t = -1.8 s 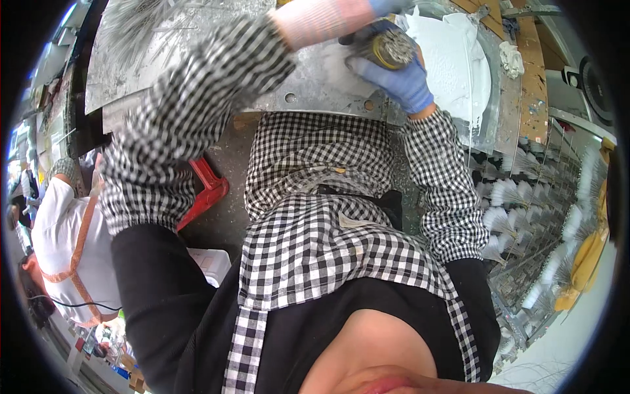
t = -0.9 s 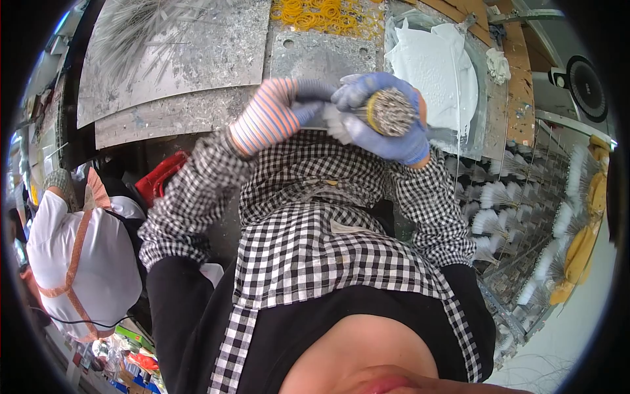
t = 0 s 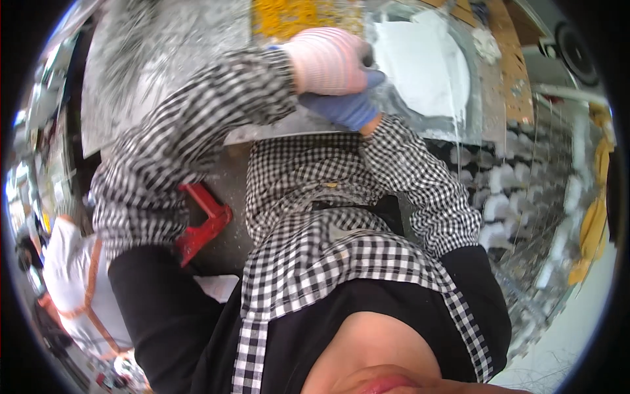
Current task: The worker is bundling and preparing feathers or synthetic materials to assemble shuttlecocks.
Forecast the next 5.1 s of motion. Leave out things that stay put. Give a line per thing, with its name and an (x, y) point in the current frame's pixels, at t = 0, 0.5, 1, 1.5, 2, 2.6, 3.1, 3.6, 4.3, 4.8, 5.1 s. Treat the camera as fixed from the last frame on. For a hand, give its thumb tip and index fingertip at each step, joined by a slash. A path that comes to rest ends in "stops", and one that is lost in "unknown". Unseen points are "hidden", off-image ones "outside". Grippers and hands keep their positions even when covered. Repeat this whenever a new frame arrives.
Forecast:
banded bundle of gray-white bristles: (383, 76) (414, 73) (438, 72) (437, 73) (430, 71) (458, 91) (438, 78) (372, 97) (318, 100) (322, 88) (344, 64)
left hand: (372, 78)/(359, 64) (441, 86)/(423, 68) (476, 83)/(458, 63) (475, 81)/(457, 67) (469, 74)/(451, 60) (482, 85)/(464, 74) (489, 85)/(469, 78) (356, 76)/(381, 84) (309, 100)/(325, 79) (329, 103)/(340, 83) (351, 103)/(332, 55)
right hand: (293, 100)/(287, 58) (343, 93)/(345, 59) (402, 66)/(419, 41) (401, 66)/(419, 41) (393, 64)/(410, 39) (408, 79)/(422, 63) (412, 63)/(421, 46) (360, 104)/(373, 63) (361, 170)/(361, 160) (359, 166)/(358, 156) (366, 168)/(364, 155)

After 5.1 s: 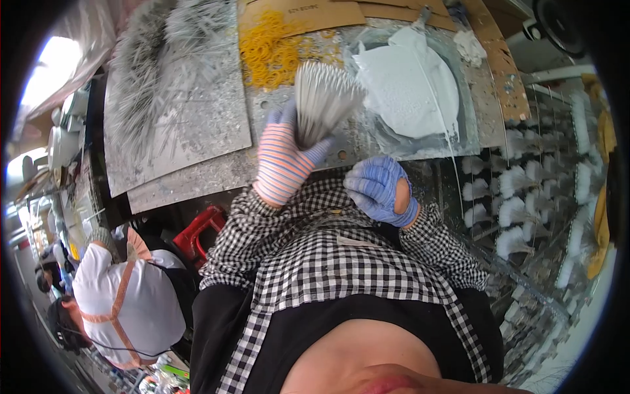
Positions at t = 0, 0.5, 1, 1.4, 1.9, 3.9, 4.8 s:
banded bundle of gray-white bristles: (322, 103) (425, 79) (414, 82) (413, 85) (419, 89) (306, 129) (350, 153)
left hand: (333, 136)/(311, 97) (428, 82)/(429, 49) (461, 72)/(447, 60) (452, 79)/(432, 70) (455, 84)/(437, 55) (292, 125)/(304, 105) (330, 149)/(344, 130)
right hand: (355, 192)/(350, 180) (390, 81)/(407, 38) (390, 89)/(395, 65) (388, 92)/(389, 68) (392, 96)/(401, 64) (349, 192)/(344, 180) (341, 183)/(348, 129)

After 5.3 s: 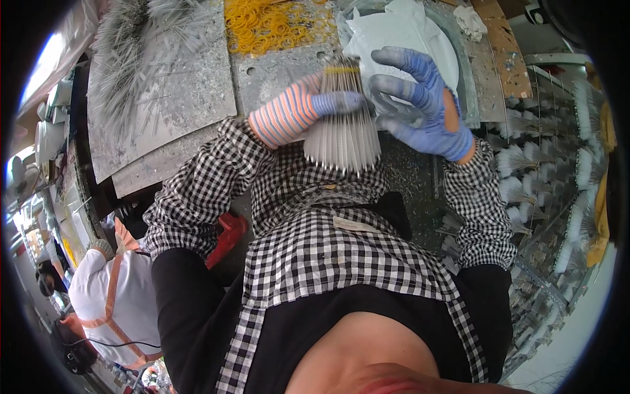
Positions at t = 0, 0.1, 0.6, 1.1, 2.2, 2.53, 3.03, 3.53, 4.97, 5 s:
banded bundle of gray-white bristles: (342, 120) (334, 104) (330, 94) (364, 66) (407, 65) hidden hidden hidden hidden hidden
left hand: (362, 100)/(375, 89) (356, 93)/(359, 73) (354, 94)/(343, 67) (401, 46)/(395, 21) (408, 57)/(431, 37) (423, 41)/(426, 1) (409, 58)/(429, 37) stops
right hand: (381, 122)/(372, 91) (378, 128)/(367, 102) (356, 127)/(362, 113) (379, 82)/(386, 62) (399, 66)/(400, 50) (405, 52)/(409, 43) (398, 64)/(399, 48) stops

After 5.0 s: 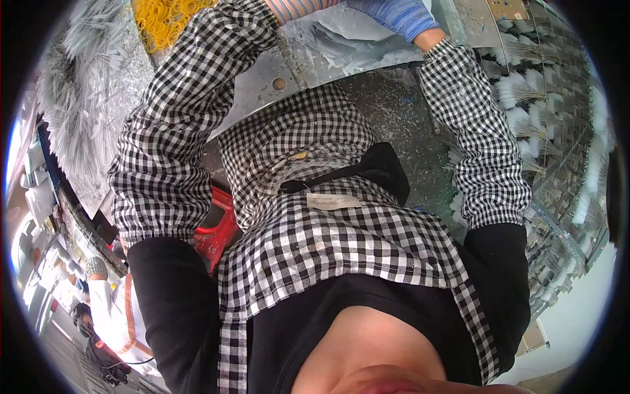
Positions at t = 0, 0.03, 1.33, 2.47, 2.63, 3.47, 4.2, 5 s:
banded bundle of gray-white bristles: hidden hidden outside outside outside (272, 49) (271, 74) (272, 60)
left hand: outside outside outside outside outside (246, 143)/(241, 119) (234, 92)/(259, 57) (270, 86)/(262, 52)
right hand: outside outside outside outside outside (254, 98)/(241, 71) (266, 102)/(259, 71) (266, 102)/(262, 64)

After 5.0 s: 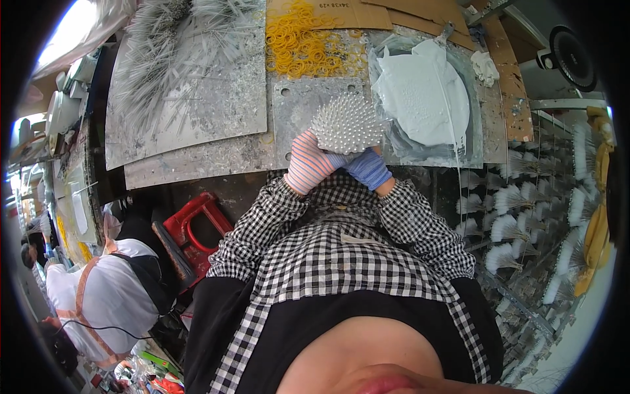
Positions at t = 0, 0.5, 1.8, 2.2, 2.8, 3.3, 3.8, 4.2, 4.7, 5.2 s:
banded bundle of gray-white bristles: (348, 126) (334, 114) (156, 0) outside outside outside hidden hidden hidden hidden
left hand: (351, 143)/(348, 118) (357, 148)/(340, 109) outside outside outside outside (274, 100)/(273, 99) (212, 140)/(196, 126) (285, 137)/(281, 146) (386, 150)/(394, 125)
right hand: (325, 154)/(332, 126) (321, 148)/(329, 115) outside outside unknown

